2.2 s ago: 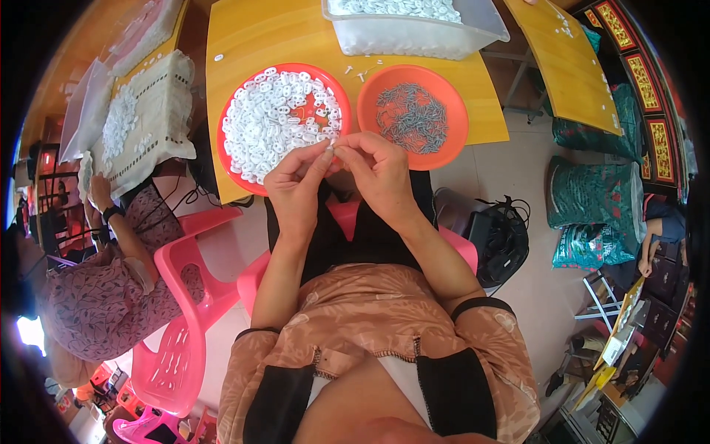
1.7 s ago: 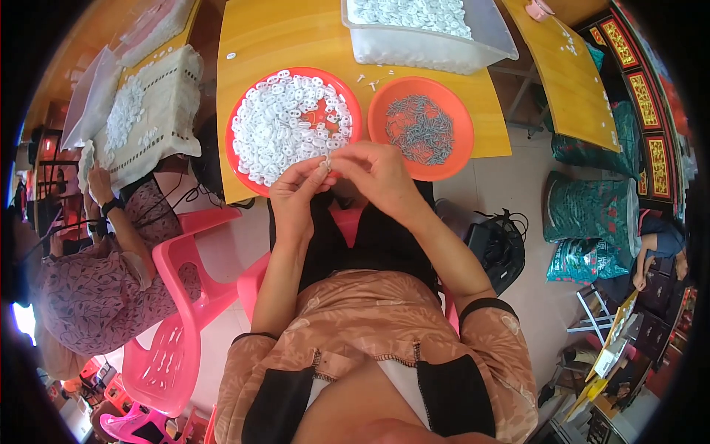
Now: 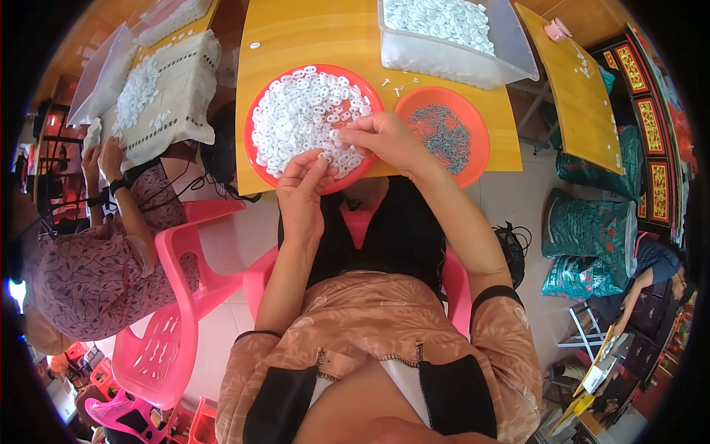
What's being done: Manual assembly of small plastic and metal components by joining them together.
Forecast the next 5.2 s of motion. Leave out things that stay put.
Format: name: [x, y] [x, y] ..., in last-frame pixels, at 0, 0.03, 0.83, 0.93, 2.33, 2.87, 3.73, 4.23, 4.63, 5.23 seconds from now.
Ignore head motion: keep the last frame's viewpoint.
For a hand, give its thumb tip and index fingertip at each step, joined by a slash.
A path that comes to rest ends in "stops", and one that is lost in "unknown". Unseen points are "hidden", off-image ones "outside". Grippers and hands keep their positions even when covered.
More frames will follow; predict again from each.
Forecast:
white oval plastic piece: [335, 137] [335, 137] [330, 149] [329, 149] [341, 166] [343, 160] [366, 171] [364, 164] [368, 170] [427, 126]
left hand: [324, 162]/[324, 153] [323, 161]/[322, 153] [321, 163]/[318, 155] [322, 163]/[319, 155] [344, 172]/[349, 150] [339, 162]/[348, 147] [358, 170]/[375, 161] [363, 168]/[371, 153] [370, 174]/[376, 160] [345, 122]/[339, 120]
right hand: [345, 135]/[345, 141] [345, 137]/[345, 143] [345, 149]/[341, 154] [343, 152]/[340, 155] [357, 164]/[350, 167] [359, 161]/[350, 166] [365, 183]/[375, 171] [378, 164]/[374, 187] [385, 170]/[379, 196] [424, 149]/[427, 148]

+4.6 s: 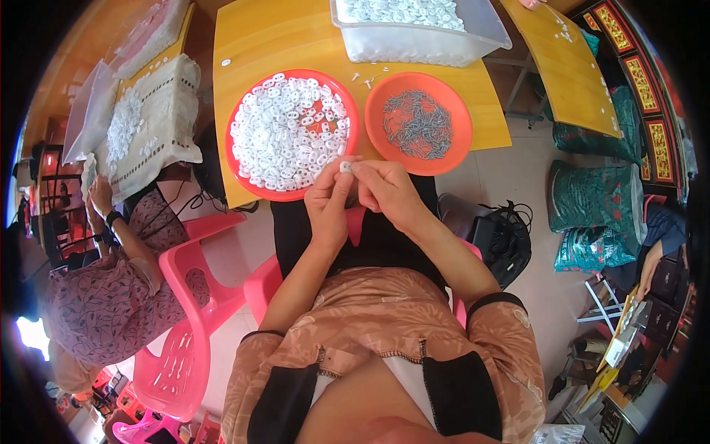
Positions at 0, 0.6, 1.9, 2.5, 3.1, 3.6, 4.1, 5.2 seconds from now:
white oval plastic piece: [346, 168] [402, 114] stops
small white peg with metal clip: hidden hidden hidden hidden [317, 164] [319, 171] [329, 175] [333, 179]
left hand: [348, 171]/[354, 156] [320, 123]/[314, 122] [298, 165]/[298, 155] [290, 164]/[290, 154] [314, 170]/[311, 150] [319, 175]/[313, 151] [331, 179]/[319, 152] [332, 181]/[330, 171]
right hand: [361, 166]/[360, 192] [400, 138]/[404, 136] [329, 110]/[333, 111] [312, 119]/[320, 116] [331, 162]/[326, 149] [334, 165]/[336, 154] [344, 172]/[352, 161] [349, 176]/[349, 174]

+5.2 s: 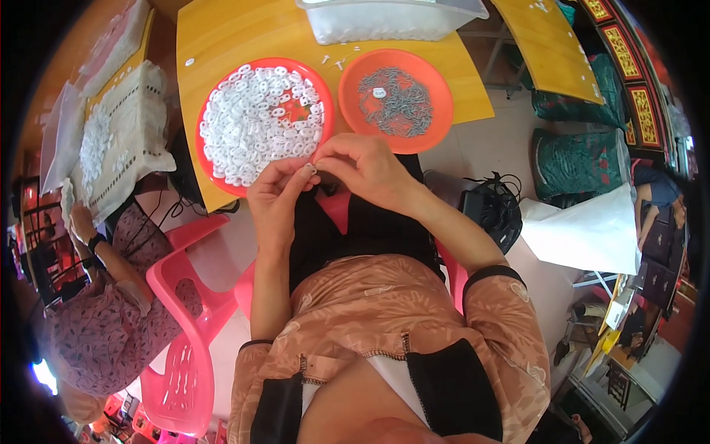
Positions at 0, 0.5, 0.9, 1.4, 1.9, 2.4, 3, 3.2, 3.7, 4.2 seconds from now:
white oval plastic piece: hidden hidden hidden hidden hidden [294, 99] [291, 141] [290, 145] stops
small white peg with metal clip: [312, 168] [323, 171] [297, 168] [296, 169] [297, 170] [292, 168] [286, 160] stops
left hand: [310, 170]/[307, 160] [320, 172]/[319, 163] [295, 173]/[294, 166] [292, 171]/[291, 164] [294, 172]/[294, 165] [290, 170]/[290, 162] [287, 163]/[280, 151] [286, 164]/[279, 153] stops
right hand: [328, 162]/[328, 160] [336, 168]/[334, 165] [356, 84]/[355, 80] [363, 83]/[361, 81] [313, 87]/[319, 87] [306, 100]/[309, 97] [306, 141]/[298, 132] [305, 144]/[297, 134] stops

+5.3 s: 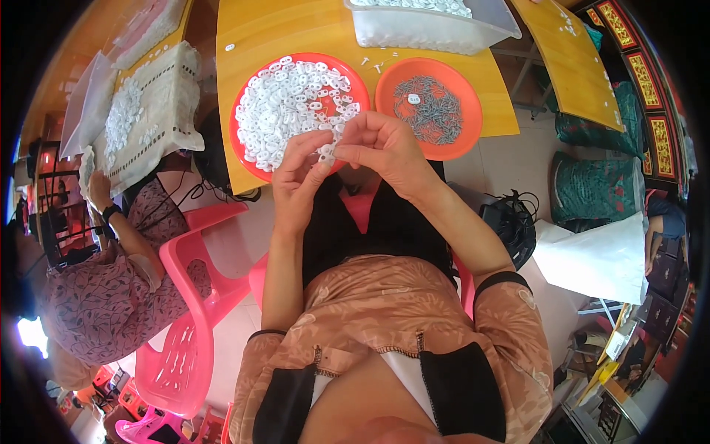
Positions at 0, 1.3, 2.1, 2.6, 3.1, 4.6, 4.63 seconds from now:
white oval plastic piece: [326, 153] [334, 154] [337, 158] [340, 163] [329, 157] hidden hidden
left hand: [329, 160]/[328, 139] [330, 157]/[340, 138] [328, 161]/[345, 141] [331, 163]/[346, 147] [319, 159]/[335, 139] [328, 175]/[331, 157] [328, 175]/[332, 158]
right hand: [344, 152]/[346, 140] [343, 164]/[346, 164] [346, 170]/[353, 155] [343, 176]/[354, 162] [344, 166]/[342, 166] [416, 87]/[418, 86] [414, 94]/[417, 92]

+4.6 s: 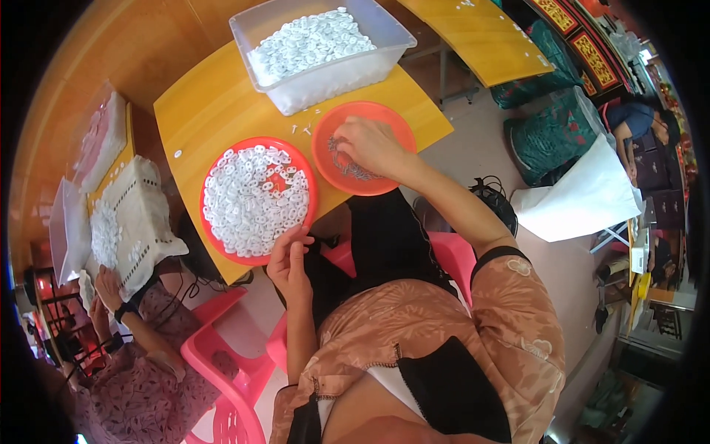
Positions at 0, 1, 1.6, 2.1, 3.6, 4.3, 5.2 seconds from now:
white oval plastic piece: hidden [348, 180] [346, 193] [358, 210] [330, 206] [325, 206] hidden
left hand: [299, 244]/[297, 228] [342, 191]/[337, 174] [342, 197]/[341, 187] [351, 211]/[351, 204] [332, 208]/[339, 197] [325, 207]/[331, 194] unknown
right hand: [344, 143]/[346, 140] [357, 179]/[346, 166] [367, 177]/[359, 174] [365, 196]/[363, 211] [347, 202]/[340, 213] [342, 201]/[335, 212] [314, 233]/[314, 241]

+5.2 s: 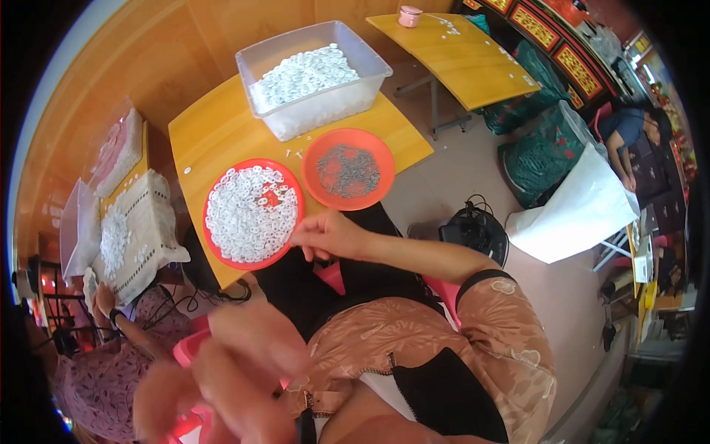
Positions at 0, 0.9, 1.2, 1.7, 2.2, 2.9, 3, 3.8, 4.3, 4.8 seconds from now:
small white plastic peg: hidden hidden hidden hidden hidden [282, 240] [285, 242] hidden hidden [296, 248]
left hand: outside/[138, 419] outside [335, 340]/[320, 283] [259, 241]/[258, 238] [275, 239]/[273, 236] [284, 245]/[279, 232] [289, 247]/[285, 235] [304, 254]/[303, 250] [298, 254]/[296, 249] [297, 252]/[294, 245]
right hand: [299, 239]/[300, 247] [308, 308]/[310, 312] [316, 309]/[318, 312] [302, 207]/[305, 205] [286, 178]/[293, 167] [286, 239]/[285, 240] [291, 241]/[288, 243] [360, 187]/[357, 200] [368, 186]/[382, 200] [336, 168]/[340, 163]

